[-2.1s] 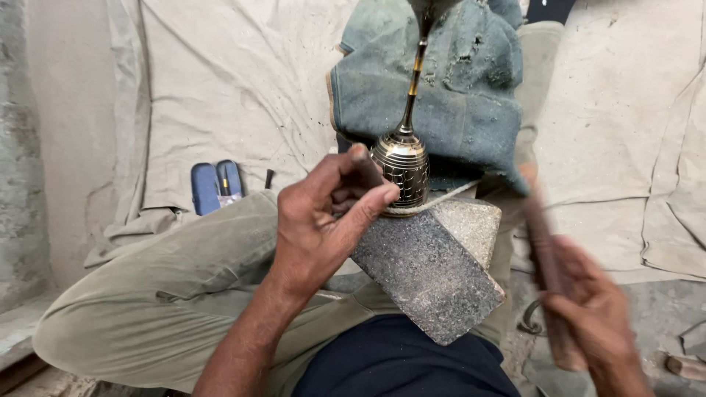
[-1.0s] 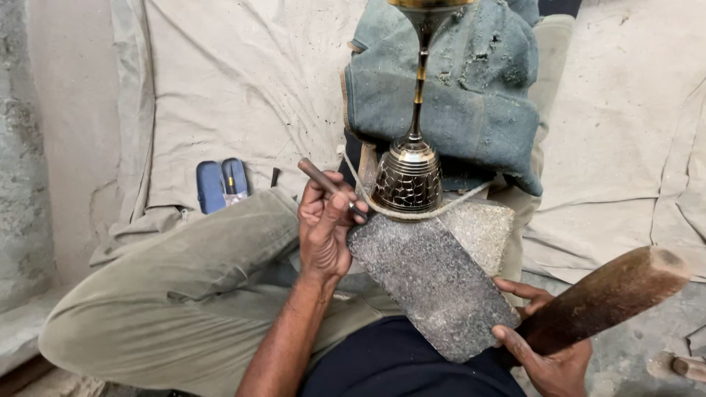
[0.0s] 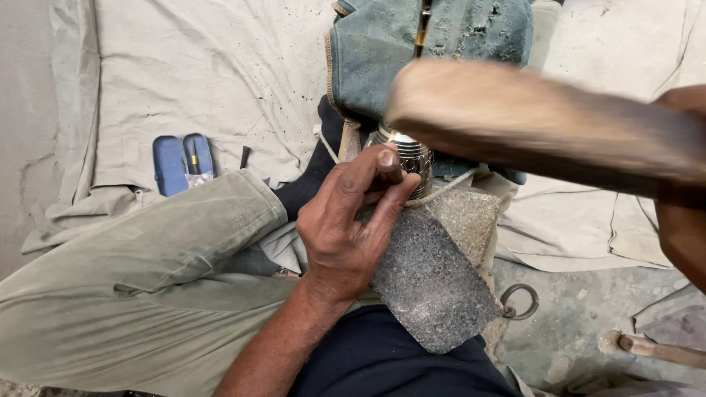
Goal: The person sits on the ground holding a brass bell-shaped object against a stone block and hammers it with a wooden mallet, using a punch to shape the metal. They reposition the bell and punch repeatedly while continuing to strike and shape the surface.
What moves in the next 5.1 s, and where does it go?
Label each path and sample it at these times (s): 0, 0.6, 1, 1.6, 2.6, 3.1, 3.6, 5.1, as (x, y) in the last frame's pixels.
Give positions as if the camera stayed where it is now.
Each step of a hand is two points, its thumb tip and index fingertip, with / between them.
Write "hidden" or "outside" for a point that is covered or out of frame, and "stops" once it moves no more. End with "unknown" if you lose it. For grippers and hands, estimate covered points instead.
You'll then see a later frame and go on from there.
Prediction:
wooden mallet stick: (541, 127) (524, 158) (566, 102) (545, 106) (563, 90) (543, 126) (540, 132) (561, 122)
brown metal punch: (388, 167) (402, 178) (404, 169) (400, 169) (402, 165) (404, 168) (407, 165) (414, 160)
bell-shaped brass goblet: (408, 149) (410, 102) (405, 138) (402, 135) (404, 134) (403, 139) (398, 141) (404, 132)
left hand: (411, 183)/(389, 147) (417, 183)/(399, 156) (418, 182)/(400, 153) (417, 185)/(398, 152) (418, 183)/(399, 145) (414, 182)/(400, 156) (418, 183)/(403, 149) (419, 182)/(408, 143)
right hand: (616, 180)/(624, 143) (599, 150)/(592, 115) (639, 155)/(625, 130) (638, 166)/(624, 135) (616, 159)/(615, 116) (614, 153)/(616, 107) (616, 150)/(614, 102) (623, 156)/(613, 118)

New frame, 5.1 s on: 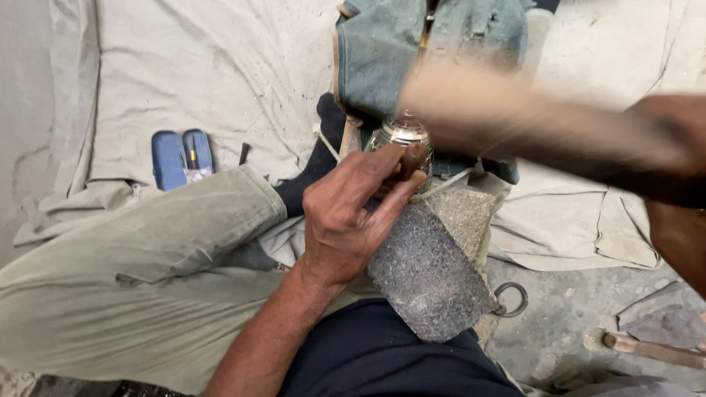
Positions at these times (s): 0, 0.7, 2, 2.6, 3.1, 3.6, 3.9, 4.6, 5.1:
wooden mallet stick: (552, 127) (684, 133) (558, 135) (540, 121) (517, 144) (583, 147) (694, 99) (644, 156) (687, 154)
brown metal punch: (413, 160) (368, 195) (435, 152) (434, 149) (428, 160) (438, 151) (439, 147) (456, 155) (464, 159)
bell-shaped brass goblet: (404, 133) (402, 148) (403, 125) (405, 120) (422, 49) (407, 121) (411, 116) (414, 118) (417, 117)
left hand: (417, 181)/(408, 144) (402, 181)/(384, 167) (425, 178)/(430, 129) (425, 180)/(433, 135) (427, 180)/(433, 135) (429, 178)/(435, 125) (431, 174)/(440, 125) (439, 182)/(457, 128) (447, 184)/(471, 131)
right hand: (609, 159)/(600, 124) (606, 187)/(617, 177) (578, 208)/(589, 137) (568, 199)/(556, 132) (565, 200)/(562, 113) (590, 213)/(612, 150) (612, 210)/(629, 171) (632, 237)/(652, 233) (641, 252)/(670, 269)

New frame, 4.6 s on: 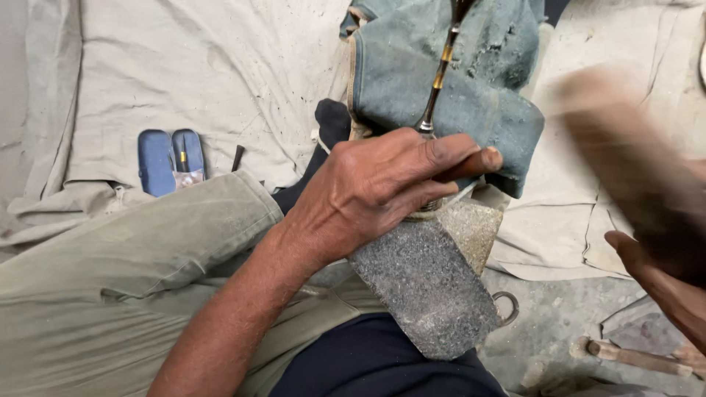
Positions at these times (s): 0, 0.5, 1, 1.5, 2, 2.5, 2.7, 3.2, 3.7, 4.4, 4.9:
wooden mallet stick: (634, 171) (674, 170) (676, 292) (601, 66) (663, 75) (551, 111) (550, 116) (661, 78) (646, 82) (609, 76) (586, 71)
brown metal punch: (468, 167) (476, 172) (432, 147) (429, 141) (434, 143) (434, 145) (433, 147) (433, 144) (434, 144) (431, 132) (428, 133)
bell-shaped brass goblet: (425, 127) (428, 125) (422, 194) (427, 191) (429, 193) (430, 195) (428, 195) (428, 195) (428, 195) (424, 190) (421, 191)
left hand: (447, 193)/(472, 139) (456, 196)/(486, 143) (441, 179)/(444, 119) (440, 169)/(437, 111) (435, 171)/(431, 116) (436, 167)/(431, 116) (439, 170)/(434, 116) (440, 170)/(437, 114) (437, 169)/(429, 121) (435, 168)/(429, 104) (432, 168)/(424, 108)
right hand: (622, 249)/(640, 246) (630, 264)/(657, 281) (644, 243)/(663, 211) (599, 132)/(612, 93) (634, 143)/(626, 111) (637, 140)/(632, 109) (624, 136)/(624, 108) (633, 133)/(630, 104) (627, 133)/(622, 100) (648, 134)/(647, 92) (642, 126)/(645, 81)

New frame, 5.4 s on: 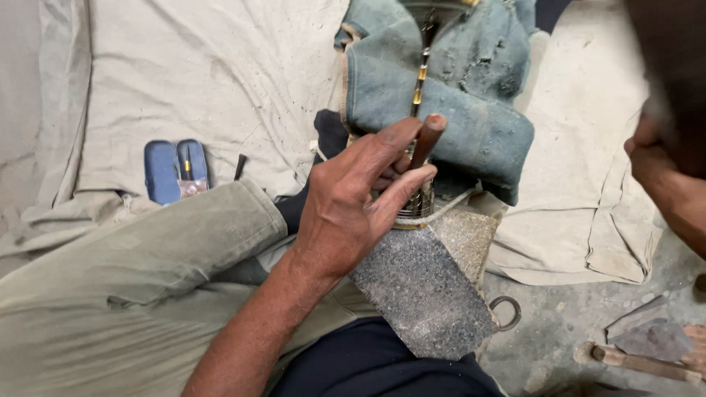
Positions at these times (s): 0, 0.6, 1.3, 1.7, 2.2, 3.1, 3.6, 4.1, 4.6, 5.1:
wooden mallet stick: (673, 77) (532, 105) (665, 166) (657, 84) (552, 96) (520, 103) (513, 113) (627, 98) (634, 93) (574, 92)
brown metal punch: (425, 143) (435, 150) (402, 138) (408, 137) (421, 147) (427, 143) (421, 144) (419, 125) (433, 127) (441, 129)
left hand: (429, 179)/(423, 122) (434, 184)/(429, 128) (415, 172)/(405, 113) (420, 173)/(413, 112) (429, 178)/(421, 122) (429, 180)/(427, 124) (428, 177)/(425, 122) (428, 164)/(419, 124) (433, 162)/(430, 108) (437, 164)/(442, 116)
right hand: (615, 136)/(616, 86) (602, 153)/(601, 101) (598, 167)/(623, 123) (608, 151)/(615, 144) (606, 156)/(606, 152) (616, 152)/(597, 109) (609, 156)/(588, 124) (582, 171)/(586, 163) (595, 162)/(595, 118) (582, 168)/(585, 130)

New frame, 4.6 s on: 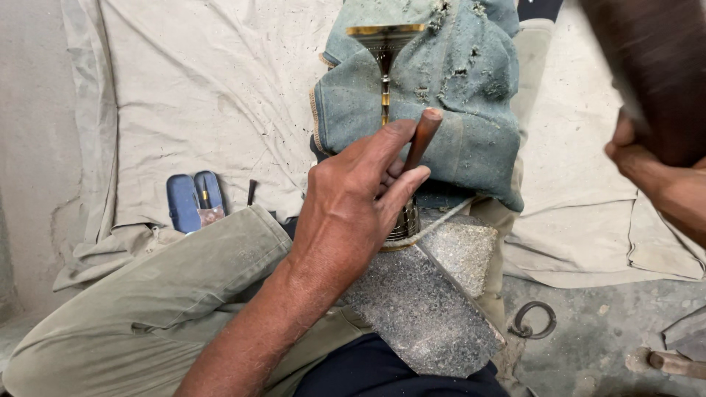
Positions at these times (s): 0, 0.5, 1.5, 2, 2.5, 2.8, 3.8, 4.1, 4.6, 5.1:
wooden mallet stick: (651, 77) (581, 84) (622, 85) (583, 86) (663, 76) (628, 77) (585, 92) (682, 69) (571, 96) (622, 60)
brown metal punch: (420, 141) (429, 143) (436, 142) (437, 145) (438, 143) (438, 144) (439, 140) (438, 140) (433, 142) (426, 139)
left hand: (425, 176)/(415, 123) (430, 177)/(429, 130) (433, 178)/(432, 128) (436, 178)/(436, 125) (438, 180)/(435, 126) (438, 180)/(434, 123) (438, 178)/(434, 120) (440, 180)/(436, 124) (434, 180)/(428, 122) (435, 179)/(423, 119)
right hand: (615, 155)/(608, 109) (601, 164)/(597, 123) (610, 159)/(618, 136) (608, 161)/(611, 124) (670, 153)/(650, 139) (669, 129)/(655, 118) (657, 152)/(640, 127) (643, 154)/(643, 117) (638, 153)/(628, 114) (610, 100)/(601, 87)

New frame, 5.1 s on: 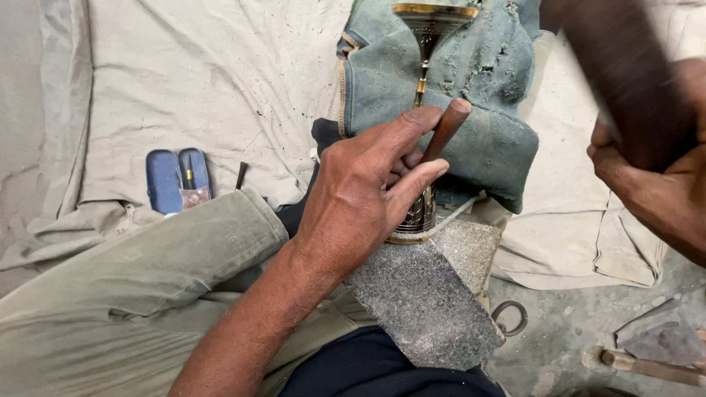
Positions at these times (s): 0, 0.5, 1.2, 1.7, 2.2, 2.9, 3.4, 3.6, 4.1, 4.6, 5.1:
wooden mallet stick: (623, 77) (592, 73) (637, 73) (666, 78) (636, 70) (689, 72) (559, 82) (560, 87) (560, 103) (554, 120) (586, 90)
brown metal punch: (442, 133) (439, 134) (433, 135) (433, 138) (433, 139) (436, 139) (433, 150) (432, 138) (432, 150) (432, 147) (426, 156)
left hand: (445, 175)/(443, 113) (441, 175)/(436, 121) (437, 177)/(431, 124) (437, 177)/(429, 118) (436, 178)/(429, 125) (438, 178)/(433, 124) (435, 182)/(428, 130) (436, 178)/(429, 121) (433, 185)/(429, 130) stops
right hand: (609, 114)/(600, 100) (587, 141)/(595, 90) (606, 153)/(586, 110) (612, 139)/(617, 106) (618, 156)/(613, 104) (623, 150)/(619, 104) (627, 146)/(632, 111) (633, 149)/(627, 108) (635, 149)/(634, 111) (635, 160)/(632, 116) (645, 158)/(659, 138)

